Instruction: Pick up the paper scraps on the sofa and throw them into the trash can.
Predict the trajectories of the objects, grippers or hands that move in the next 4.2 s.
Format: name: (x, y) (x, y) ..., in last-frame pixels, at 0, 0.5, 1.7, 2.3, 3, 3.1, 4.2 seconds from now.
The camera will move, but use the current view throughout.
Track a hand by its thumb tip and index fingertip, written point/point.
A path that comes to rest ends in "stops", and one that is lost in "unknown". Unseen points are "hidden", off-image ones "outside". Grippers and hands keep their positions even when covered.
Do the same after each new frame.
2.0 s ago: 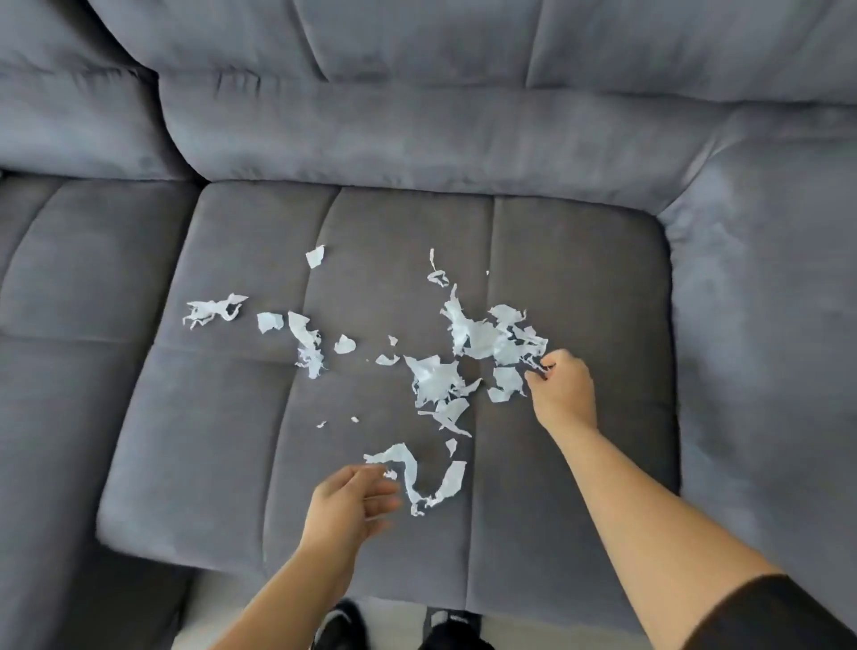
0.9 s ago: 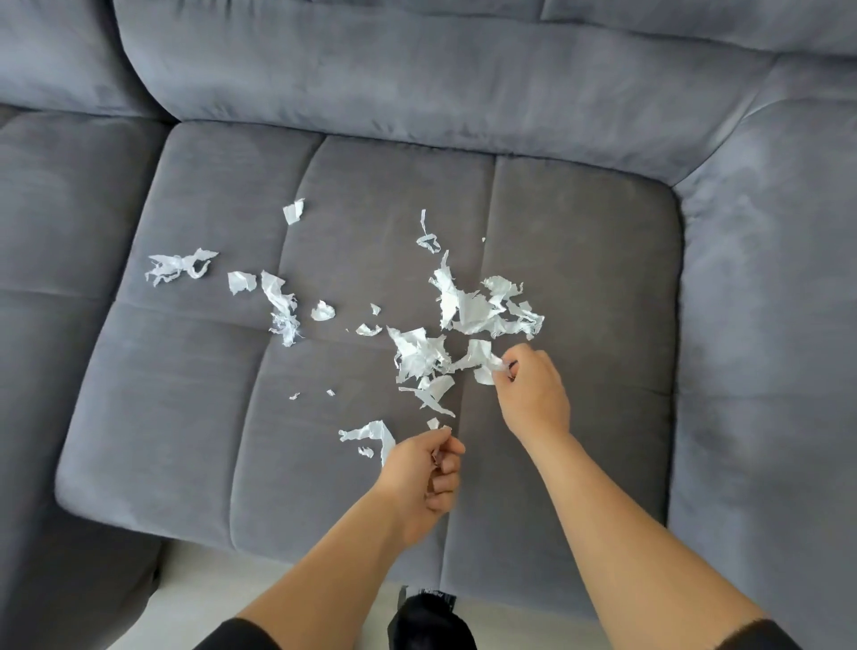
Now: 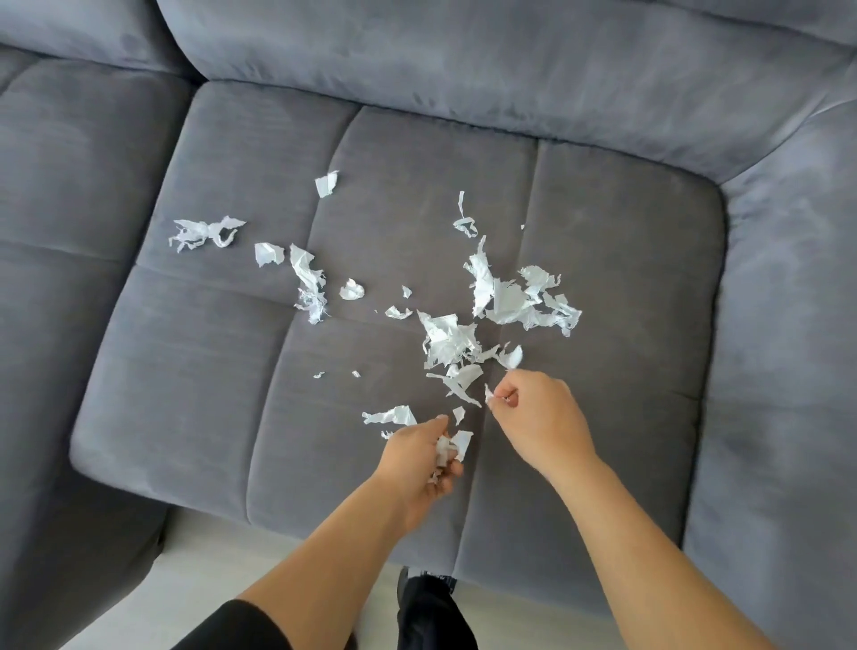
folded white paper scrap: (509, 357) (514, 361) outside hidden outside outside outside
left hand: (450, 424)/(450, 438) (452, 434)/(433, 448) outside unknown
right hand: (496, 398)/(496, 408) (514, 370)/(525, 367) outside unknown

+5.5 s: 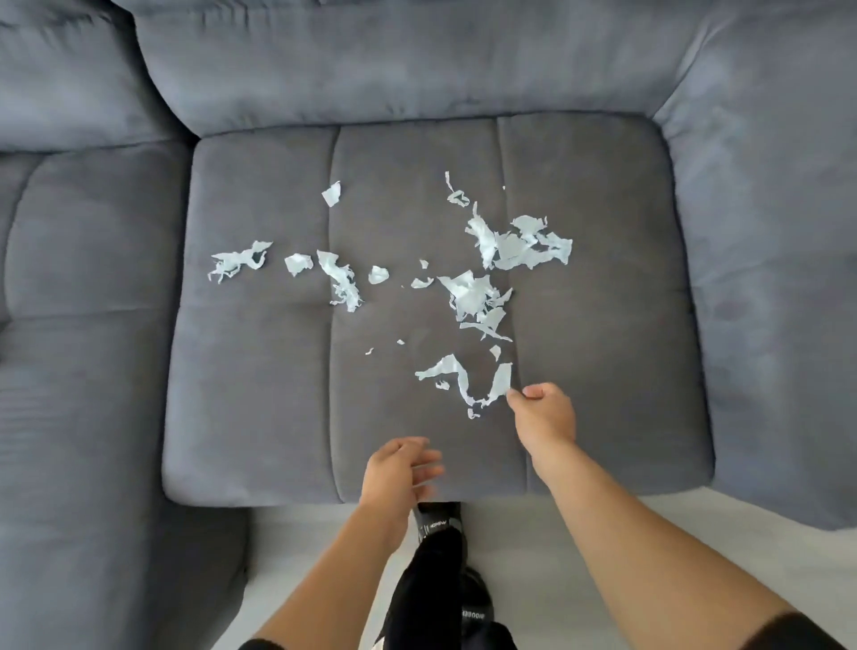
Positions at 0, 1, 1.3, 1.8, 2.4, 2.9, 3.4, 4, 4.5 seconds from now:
oblong white paper scrap: (499, 383) (404, 471) (407, 465) (412, 456) (428, 456) (447, 431) (450, 424) (453, 417) (439, 419)
bent white paper strip: (449, 369) (439, 367) (389, 417) hidden hidden hidden hidden hidden hidden
forked white paper scrap: (487, 324) (487, 324) (487, 324) (487, 324) (487, 324) (487, 324) (487, 326) (454, 385) hidden
left hand: (418, 448)/(428, 445) (403, 446)/(414, 431) (412, 424)/(427, 417) (401, 417)/(422, 429) (419, 417)/(437, 430) (447, 395)/(457, 406) (448, 392)/(460, 395) (452, 389)/(462, 388) (436, 387)/(445, 395)
right hand: (507, 389)/(519, 394) (453, 368)/(451, 375) (405, 446)/(409, 456) (426, 396)/(430, 406) (471, 413)/(474, 424) (489, 365)/(497, 366) (501, 352)/(500, 357) (456, 413)/(443, 416) (490, 358)/(479, 359)

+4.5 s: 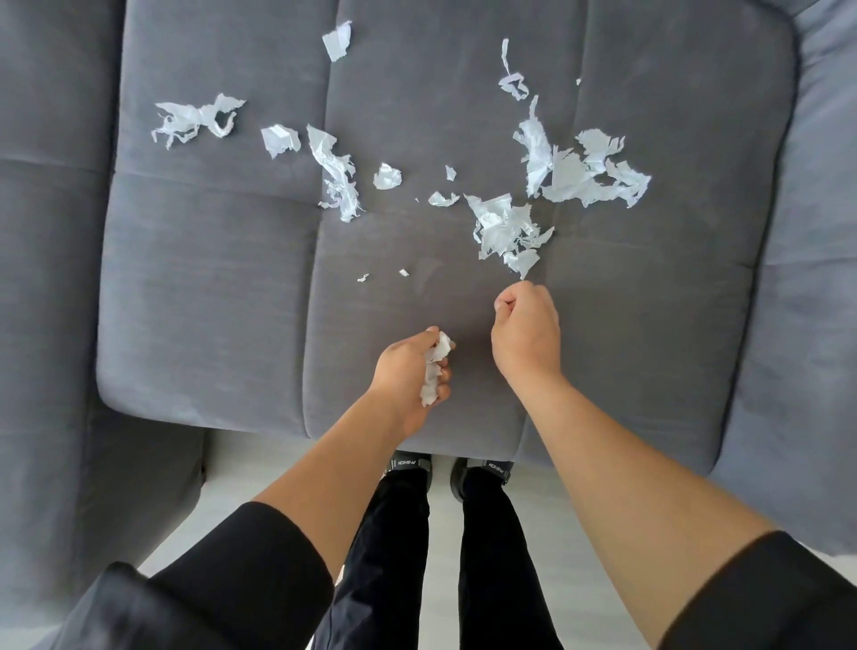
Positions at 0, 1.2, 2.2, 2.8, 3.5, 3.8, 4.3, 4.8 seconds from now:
oblong white paper scrap: (434, 369) (454, 351) (358, 408) outside outside outside outside hidden
left hand: (440, 336)/(449, 347) (457, 316)/(474, 310) (352, 350)/(372, 361) outside outside outside outside (101, 649)/outside
right hand: (509, 310)/(496, 309) (475, 332)/(465, 331) (337, 460)/(337, 413) outside outside outside outside (212, 601)/(204, 611)

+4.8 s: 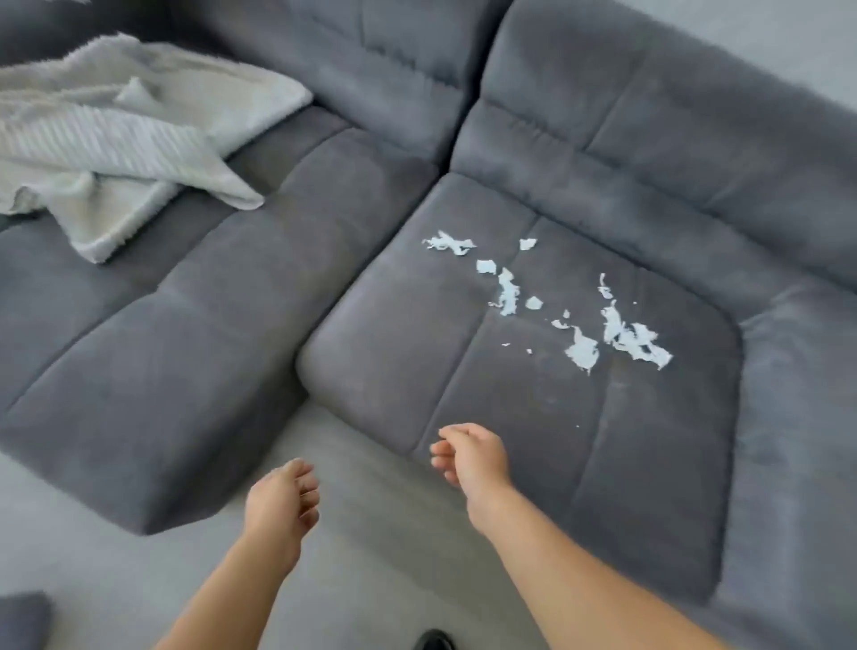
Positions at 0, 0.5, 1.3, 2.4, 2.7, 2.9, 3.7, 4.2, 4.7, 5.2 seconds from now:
ragged white paper scrap: (655, 355) (655, 355) (660, 351) (620, 400) (630, 392) (626, 395) (613, 406) (615, 407) (615, 381) (589, 399)
wide white paper scrap: (631, 343) (631, 343) (631, 343) (631, 343) (631, 343) (631, 343) (619, 392) hidden hidden hidden
left hand: (297, 475)/(296, 475) (566, 379)/(573, 386) (594, 365)/(602, 375) (629, 392)/(624, 382) (632, 372)/(645, 381) (616, 376)/(622, 383) (613, 390)/(627, 395) (622, 392)/(632, 392) (613, 369)/(621, 380) (585, 376)/(594, 381)
right hand: (429, 442)/(426, 444) (695, 432)/(687, 430) (668, 355)/(669, 361) (644, 366)/(644, 369) (649, 384)/(639, 392) (654, 351)/(653, 352) (652, 371)/(649, 374) (641, 341)/(644, 345) (647, 316)/(644, 317) (645, 309)/(636, 311)

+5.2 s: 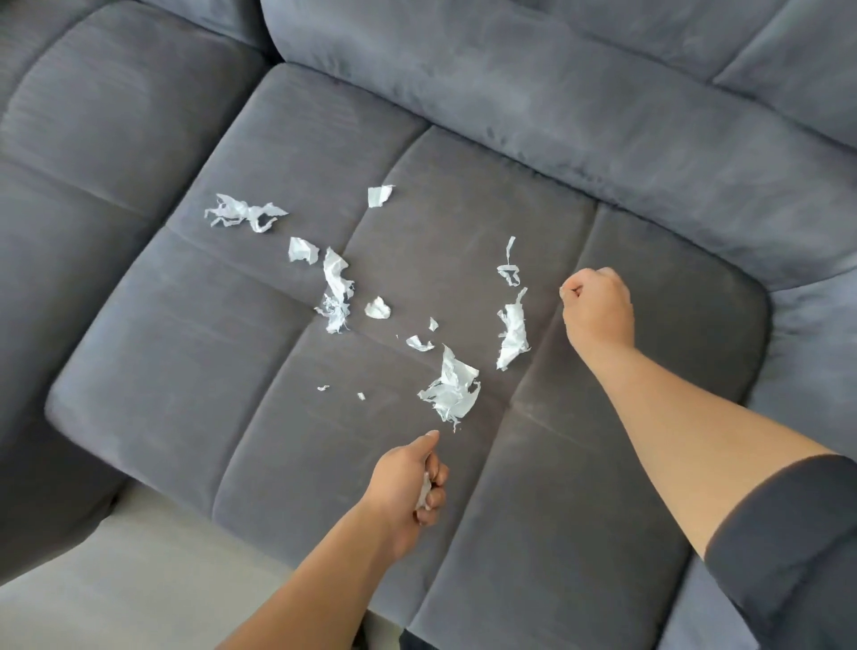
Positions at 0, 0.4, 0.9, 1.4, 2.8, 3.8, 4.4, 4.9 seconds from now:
ragged white paper scrap: (424, 492) (418, 464) (281, 421) (169, 386) (180, 339) (228, 302) (220, 313) (210, 323)
twisted white paper scrap: (245, 213) (245, 213) (245, 213) (225, 213) hidden hidden hidden hidden
square white paper scrap: (379, 196) (379, 196) (379, 196) (379, 196) (379, 196) (379, 196) (257, 237) hidden
left hand: (435, 442)/(427, 471) (418, 407)/(440, 433) (297, 348)/(290, 377) (181, 354)/(200, 351) (207, 285)/(178, 312) (242, 264)/(253, 265) (232, 256)/(238, 290) (219, 280)/(214, 317)
right hand: (578, 297)/(564, 299) (461, 382)/(458, 394) (278, 344)/(291, 340) (223, 212)/(223, 192) (287, 241)/(284, 237) (185, 277)/(223, 279) (266, 239)/(272, 242) (324, 272)/(330, 273)

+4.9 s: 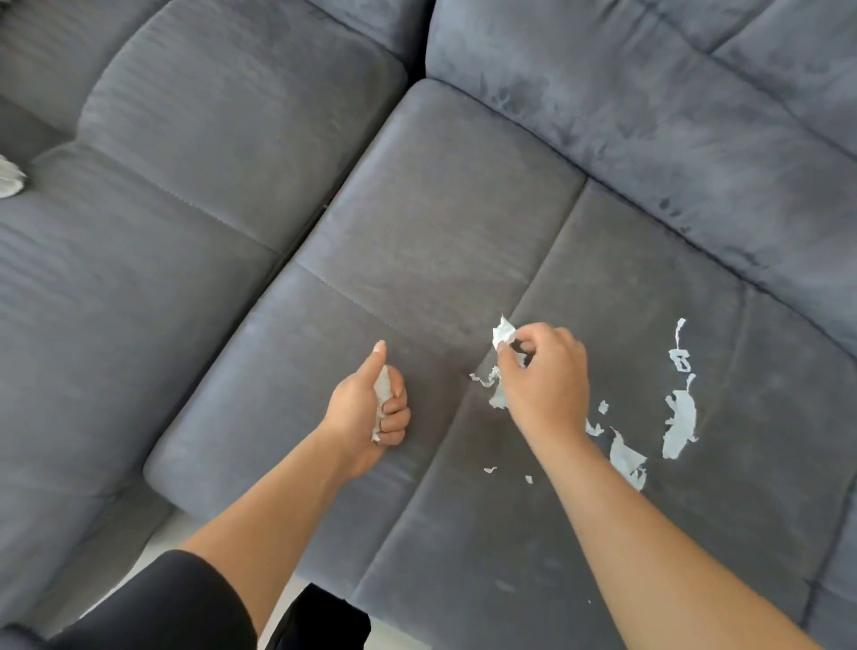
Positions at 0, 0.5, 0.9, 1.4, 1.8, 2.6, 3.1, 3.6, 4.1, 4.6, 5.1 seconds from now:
ragged white paper scrap: (382, 398) (424, 451) (452, 499) (401, 499) (385, 477) (419, 494) (458, 523) (458, 507) (508, 525) (509, 549) (564, 564)
long frayed paper strip: (502, 355) (580, 373) (494, 450) (414, 426) (392, 433) hidden hidden hidden hidden hidden hidden
small white paper scrap: (551, 386) (551, 386) (551, 386) (551, 386) (551, 386) (539, 385) hidden hidden hidden (544, 467) (544, 467)
thin curly paper shred: (679, 351) (679, 351) (679, 351) (679, 351) (679, 351) (679, 351) (679, 351) (678, 346) (522, 488) hidden hidden
long white paper scrap: (680, 420) (680, 420) (680, 420) (680, 420) (680, 420) (680, 420) (680, 420) (680, 420) (680, 420) (677, 418) (769, 454)
left hand: (386, 344)/(390, 393) (436, 400)/(454, 410) (469, 444)/(489, 460) (423, 424)/(426, 431) (395, 449)/(407, 426) (429, 447)/(441, 445) (463, 458)/(473, 490) (468, 444)/(460, 472) (521, 465)/(550, 484) (534, 492)/(524, 505) (571, 515)/(590, 516)
right hand: (505, 346)/(509, 347) (601, 359)/(587, 368) (511, 438)/(516, 453) (402, 473)/(403, 467) (465, 385)/(462, 398) (549, 383)/(545, 390) (502, 488)/(490, 494) (677, 367)/(679, 361) (524, 526)/(524, 540) (691, 410)/(696, 415) (761, 482)/(755, 484)

